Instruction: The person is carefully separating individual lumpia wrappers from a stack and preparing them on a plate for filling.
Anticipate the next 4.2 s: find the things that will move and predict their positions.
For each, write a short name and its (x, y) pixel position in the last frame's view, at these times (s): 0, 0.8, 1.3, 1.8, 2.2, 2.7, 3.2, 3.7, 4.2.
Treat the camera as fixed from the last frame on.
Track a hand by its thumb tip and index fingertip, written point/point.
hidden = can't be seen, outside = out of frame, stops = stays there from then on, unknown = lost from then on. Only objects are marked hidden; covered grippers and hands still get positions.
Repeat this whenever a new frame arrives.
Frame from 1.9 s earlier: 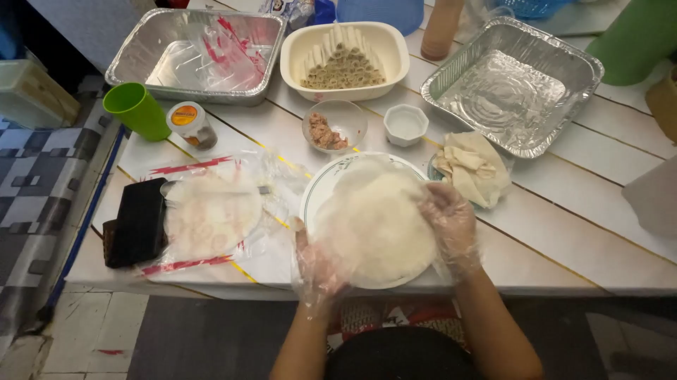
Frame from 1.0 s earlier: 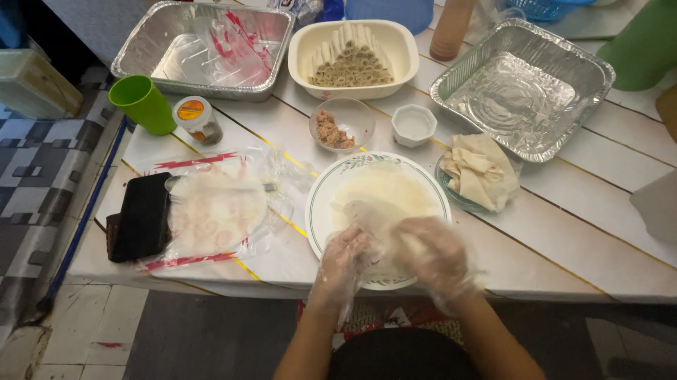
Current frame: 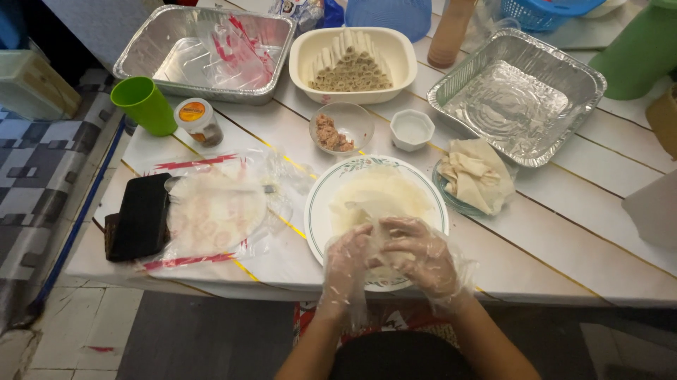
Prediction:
thin round lumpia wrapper: (377, 227) (380, 230) (379, 233) (381, 235) (382, 236) (381, 234) (391, 245) (388, 246) (387, 241)
left hand: (369, 238)/(373, 226) (388, 243)/(384, 239) (382, 249)/(387, 246) (392, 248)/(388, 257) (395, 253)/(389, 250) (386, 251)/(384, 259) (376, 259)/(377, 266) (383, 249)/(382, 246) (392, 257)/(391, 256)
right hand: (398, 268)/(381, 247) (386, 242)/(394, 234) (390, 257)/(390, 246) (392, 254)/(394, 246) (399, 252)/(395, 248) (390, 257)/(392, 255) (406, 237)/(400, 213) (398, 247)/(395, 235) (390, 257)/(398, 248)

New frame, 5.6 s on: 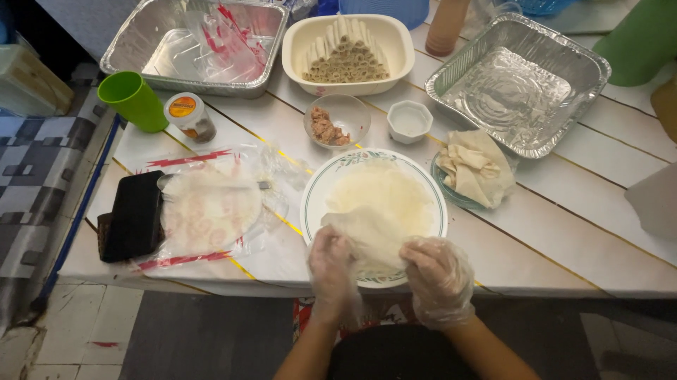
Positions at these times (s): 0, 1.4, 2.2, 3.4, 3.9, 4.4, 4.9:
thin round lumpia wrapper: (372, 239) (395, 251) (390, 222) (390, 225) (385, 228) (358, 188) (367, 222)
left hand: (342, 247)/(348, 232) (362, 212)/(365, 210) (375, 227)/(376, 218) (351, 200)/(358, 214) (333, 197)/(349, 203) (369, 257)/(394, 218) (298, 231)/(330, 208)
right hand: (415, 246)/(406, 250) (406, 207)/(399, 208) (416, 218)/(406, 220) (416, 204)/(417, 195) (414, 218)/(409, 182) (396, 224)/(371, 227) (420, 201)/(410, 200)

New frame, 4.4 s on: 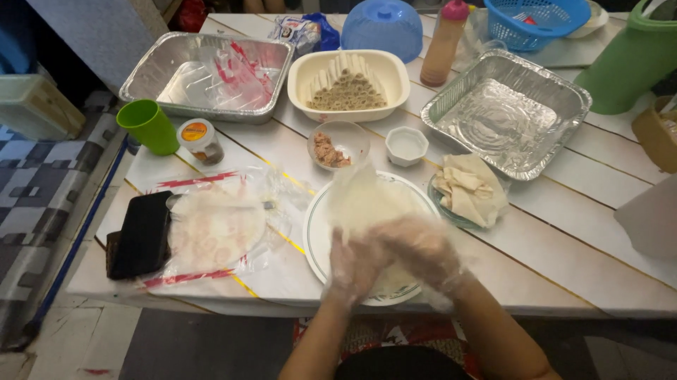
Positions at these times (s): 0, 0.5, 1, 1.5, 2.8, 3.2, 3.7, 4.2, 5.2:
thin round lumpia wrapper: (362, 206) (370, 239) (382, 238) (380, 240) (389, 229) (385, 237) (384, 230) (384, 237) (391, 254)
left hand: (372, 274)/(396, 236) (304, 248)/(335, 225) (355, 229)/(363, 222) (346, 231)/(352, 230) (379, 243)/(380, 248) (385, 253)/(380, 260) (383, 261)/(388, 259) (363, 247)/(361, 239) (381, 238)/(377, 236)
right hand: (398, 238)/(375, 241) (420, 219)/(410, 218) (434, 218)/(431, 202) (434, 237)/(425, 224) (394, 240)/(397, 238) (394, 249)/(393, 252) (400, 232)/(405, 244) (403, 237)/(406, 249) (402, 228)/(397, 237)

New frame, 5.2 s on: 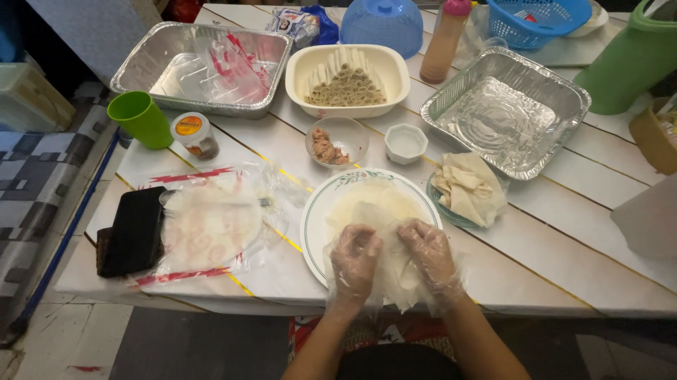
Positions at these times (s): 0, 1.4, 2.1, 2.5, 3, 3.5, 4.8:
thin round lumpia wrapper: (389, 251) (392, 231) (366, 231) (379, 223) (378, 233) (382, 226) (378, 231)
left hand: (380, 235)/(375, 233) (400, 261)/(392, 264) (375, 233)/(371, 235) (390, 242)/(383, 241) (386, 239)/(379, 245) (399, 255)/(399, 274) (380, 248)/(388, 262)
right hand: (400, 225)/(395, 234) (412, 207)/(404, 205) (414, 233)/(405, 233) (397, 239)/(400, 229) (395, 256)/(393, 256) (404, 236)/(401, 245) (397, 239)/(398, 258)

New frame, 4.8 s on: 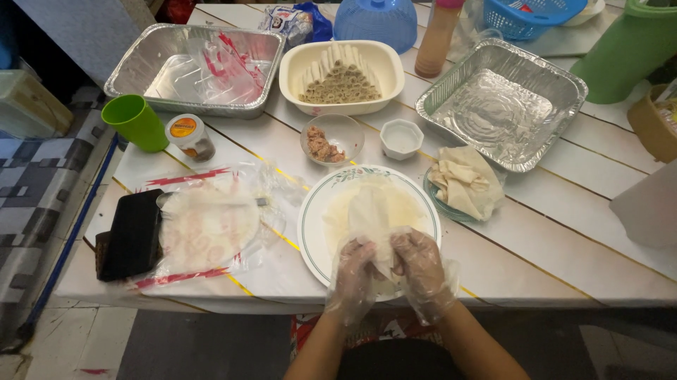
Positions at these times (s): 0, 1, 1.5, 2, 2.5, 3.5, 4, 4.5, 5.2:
thin round lumpia wrapper: (373, 227) (379, 231) (380, 229) (381, 234) (387, 248) (386, 287) (360, 308) (216, 222) (216, 223)
left hand: (376, 244)/(384, 258) (371, 253)/(375, 246) (372, 241)/(377, 250) (364, 243)/(371, 257) (374, 237)/(380, 253) (368, 283)/(365, 254) (334, 310)/(345, 288) (174, 231)/(151, 229) (344, 263)/(340, 253)
right hand: (393, 235)/(394, 254) (381, 257)/(380, 248) (408, 226)/(402, 230) (411, 224)/(403, 234) (388, 240)/(391, 244) (396, 238)/(391, 209) (388, 295)/(389, 290) (407, 246)/(393, 226) (364, 278)/(364, 242)

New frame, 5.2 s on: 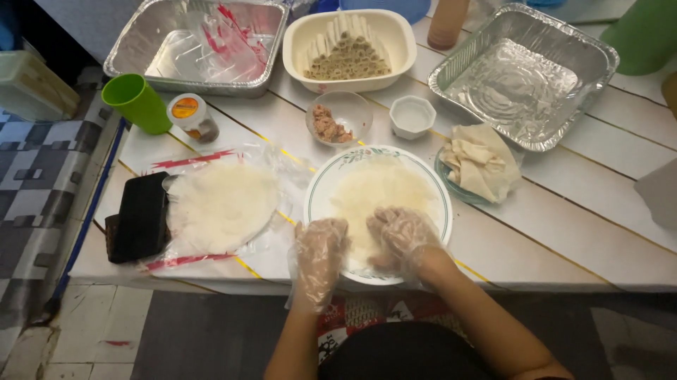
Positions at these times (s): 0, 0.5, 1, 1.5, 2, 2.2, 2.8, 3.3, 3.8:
stack of lumpia wrappers: (383, 211) (386, 212) (374, 207) (373, 224) (379, 223) (373, 226) (378, 226) (362, 228) (342, 216)
thin round lumpia wrapper: hidden hidden hidden hidden hidden (404, 226) (393, 225) (417, 208) (394, 217)
left hand: (350, 249)/(346, 238) (344, 242)/(334, 220) (337, 223)/(325, 206) (339, 240)/(338, 227) (352, 260)/(356, 249) (351, 258)/(354, 245) (354, 247)/(352, 240) (339, 250)/(340, 244) (372, 238)/(368, 208)
right hand: (370, 263)/(370, 227) (366, 226)/(364, 222) (412, 201)/(407, 161) (399, 201)/(410, 175) (377, 241)/(381, 232) (390, 220)/(394, 208) (369, 238)/(375, 221) (431, 187)/(430, 194) (403, 213)/(402, 212)

